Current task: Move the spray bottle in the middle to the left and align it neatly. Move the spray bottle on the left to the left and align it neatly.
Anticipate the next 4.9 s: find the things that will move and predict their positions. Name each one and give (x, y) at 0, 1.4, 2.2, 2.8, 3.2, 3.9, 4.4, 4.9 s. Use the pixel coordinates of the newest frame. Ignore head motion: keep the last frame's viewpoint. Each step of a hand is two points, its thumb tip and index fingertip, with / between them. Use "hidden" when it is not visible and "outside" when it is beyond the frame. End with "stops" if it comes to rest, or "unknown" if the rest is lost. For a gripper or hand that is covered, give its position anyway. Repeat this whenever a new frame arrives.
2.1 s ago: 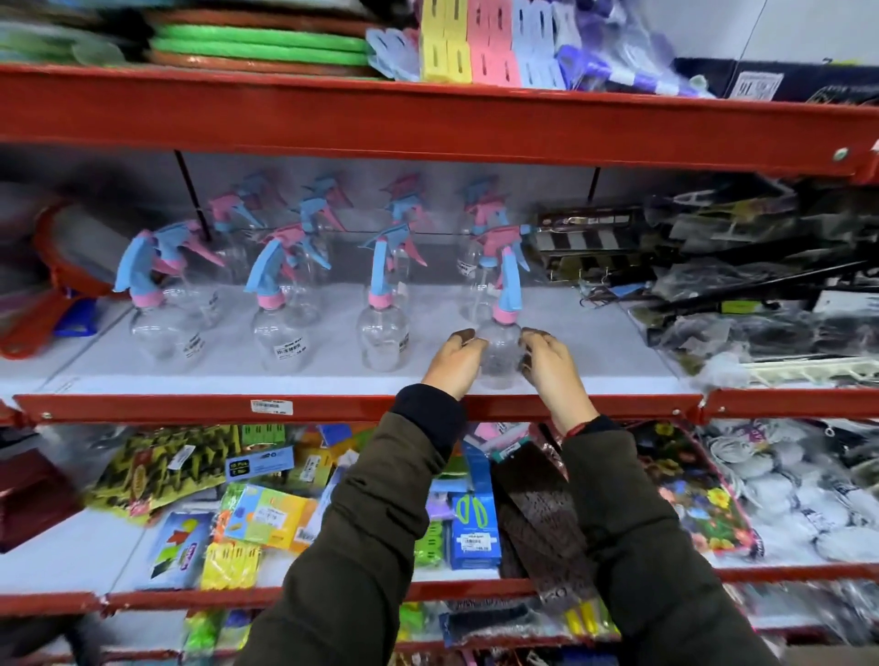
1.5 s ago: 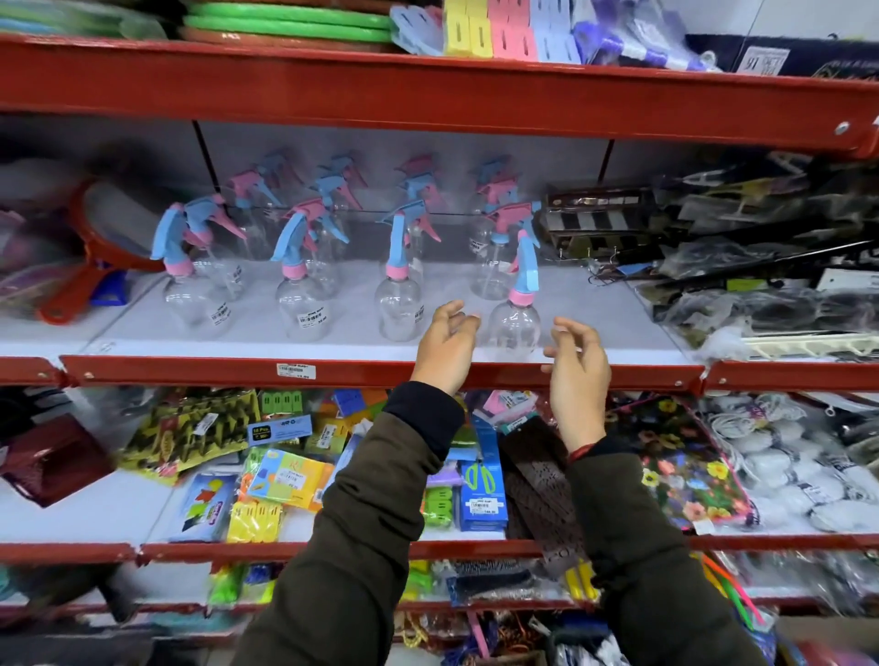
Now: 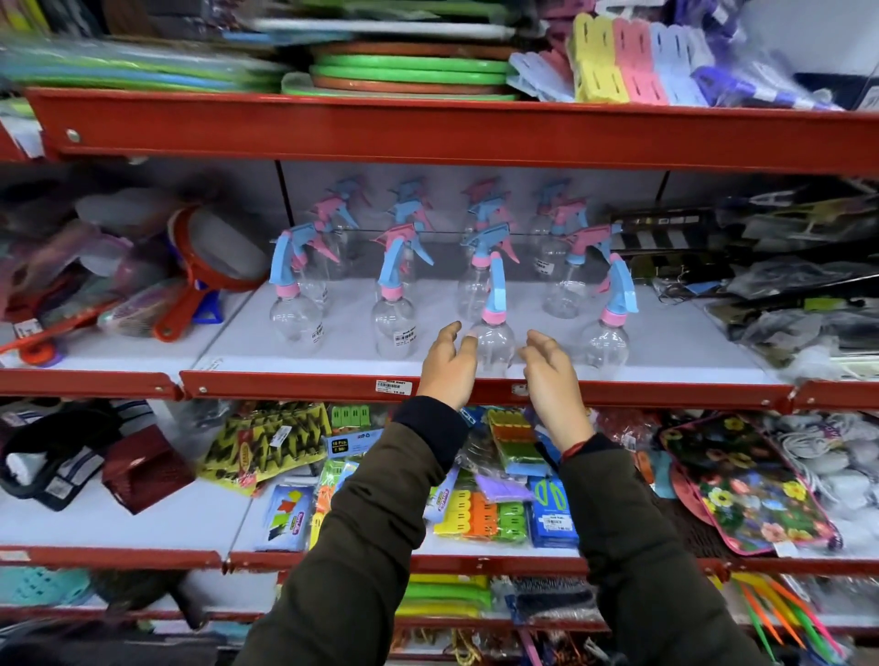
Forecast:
clear spray bottle with blue and pink head: (393, 310) (386, 328) stops
clear spray bottle with blue and pink head: (293, 308) (293, 308) (293, 308) (280, 326) (275, 326) stops
left hand: (472, 332)/(461, 319) (362, 338)/(358, 323) (246, 317)/(247, 306) (249, 328)/(264, 331) (232, 328)/(255, 334) (228, 316)/(256, 319) (230, 318)/(245, 311) (309, 339)/(327, 328)
right hand: (523, 348)/(527, 330) (405, 349)/(410, 329) (296, 321)/(321, 305) (287, 346)/(285, 333) (288, 332)/(301, 312) (282, 335)/(291, 318) (291, 349)/(308, 324) (369, 363)/(376, 336)

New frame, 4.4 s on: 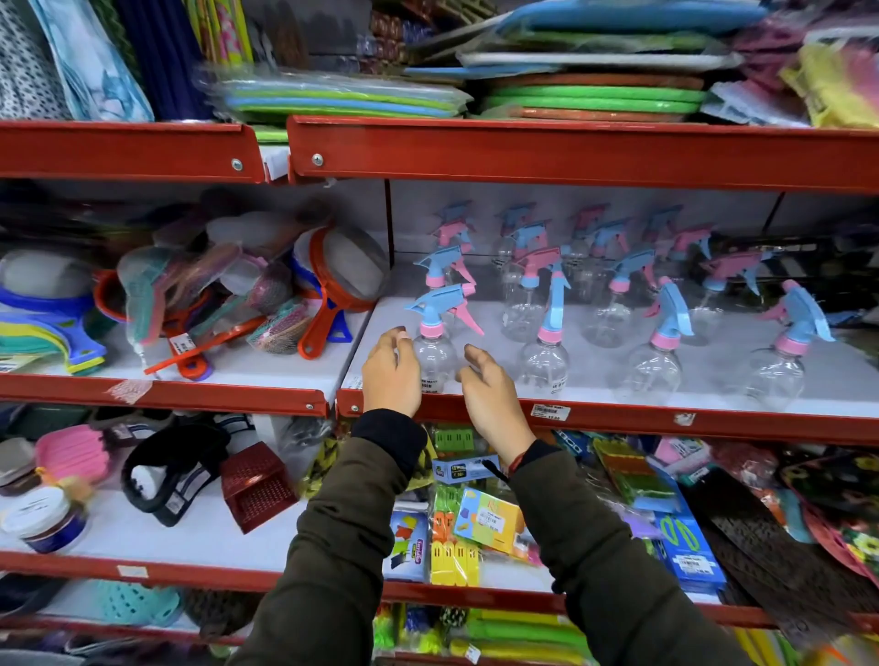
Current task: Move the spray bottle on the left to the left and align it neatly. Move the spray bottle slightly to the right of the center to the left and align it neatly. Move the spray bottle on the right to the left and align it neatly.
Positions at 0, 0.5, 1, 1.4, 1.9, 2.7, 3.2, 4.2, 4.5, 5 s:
left hand: (402, 337)/(407, 330) (501, 361)/(512, 350) (530, 342)/(534, 336) (521, 343)/(519, 334) (524, 345)/(526, 339) (640, 392)/(626, 372) (654, 361)/(634, 348) (644, 358)/(631, 340) (644, 358)/(628, 341) (747, 403)/(736, 377)
right hand: (461, 370)/(466, 346) (559, 387)/(553, 359) (571, 372)/(559, 352) (578, 368)/(570, 345) (570, 378)/(563, 351) (692, 417)/(677, 386) (695, 379)/(679, 352) (693, 394)/(679, 366) (706, 396)/(690, 369) (796, 422)/(781, 390)

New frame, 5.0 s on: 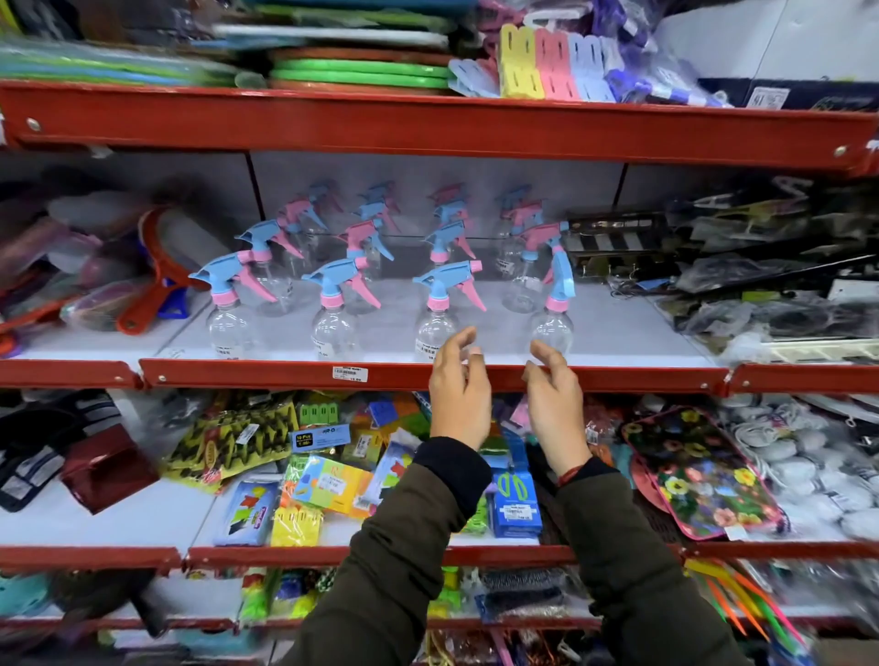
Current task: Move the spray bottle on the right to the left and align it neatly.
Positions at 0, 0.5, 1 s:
left hand: (475, 351)/(477, 330) (552, 331)/(536, 316) (536, 333)/(527, 316)
right hand: (530, 368)/(531, 342) (569, 342)/(569, 321) (584, 344)/(588, 317)

